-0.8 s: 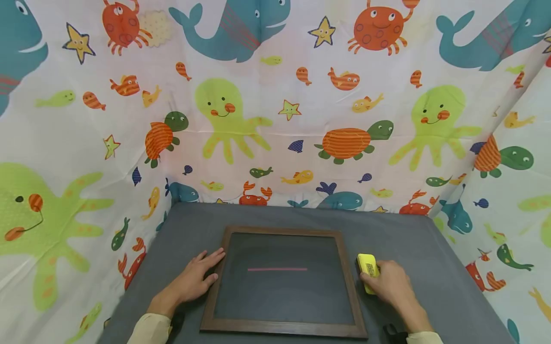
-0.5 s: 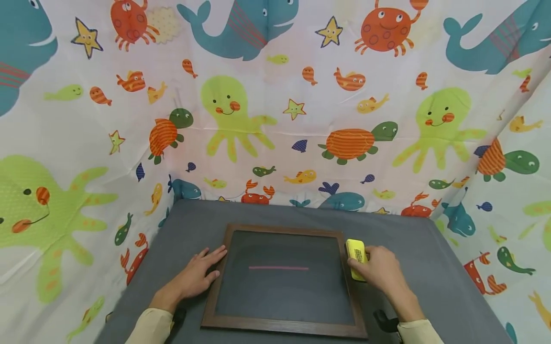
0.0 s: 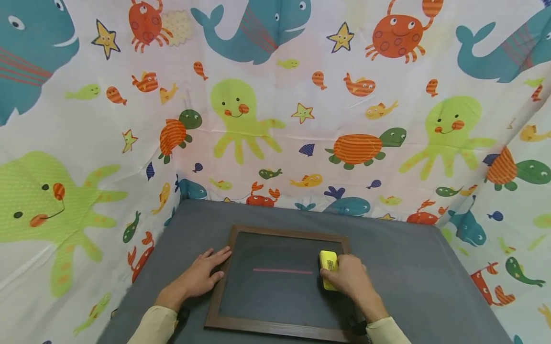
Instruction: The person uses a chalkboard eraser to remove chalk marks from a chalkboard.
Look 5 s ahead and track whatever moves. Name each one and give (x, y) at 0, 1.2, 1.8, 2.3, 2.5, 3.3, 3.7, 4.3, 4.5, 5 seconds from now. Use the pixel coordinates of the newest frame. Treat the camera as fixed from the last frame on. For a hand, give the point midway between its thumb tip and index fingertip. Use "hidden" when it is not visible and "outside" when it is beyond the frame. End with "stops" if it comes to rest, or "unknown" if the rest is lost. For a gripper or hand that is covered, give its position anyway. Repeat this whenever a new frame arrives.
yellow chalkboard eraser: (330, 270) (264, 266) (257, 266) (302, 270) (322, 273) (335, 275) (333, 275) (323, 273) (316, 272) (300, 268)
right hand: (330, 269) (264, 265) (258, 262) (303, 267) (321, 269) (335, 272) (334, 272) (323, 269) (316, 268) (300, 265)

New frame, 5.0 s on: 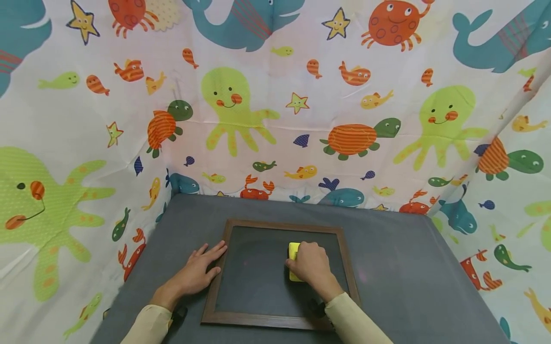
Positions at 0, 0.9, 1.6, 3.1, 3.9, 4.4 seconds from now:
yellow chalkboard eraser: (296, 262) (263, 257) (254, 256) (257, 285) (266, 287) (285, 247)
right hand: (296, 258) (263, 256) (257, 254) (259, 279) (267, 281) (285, 246)

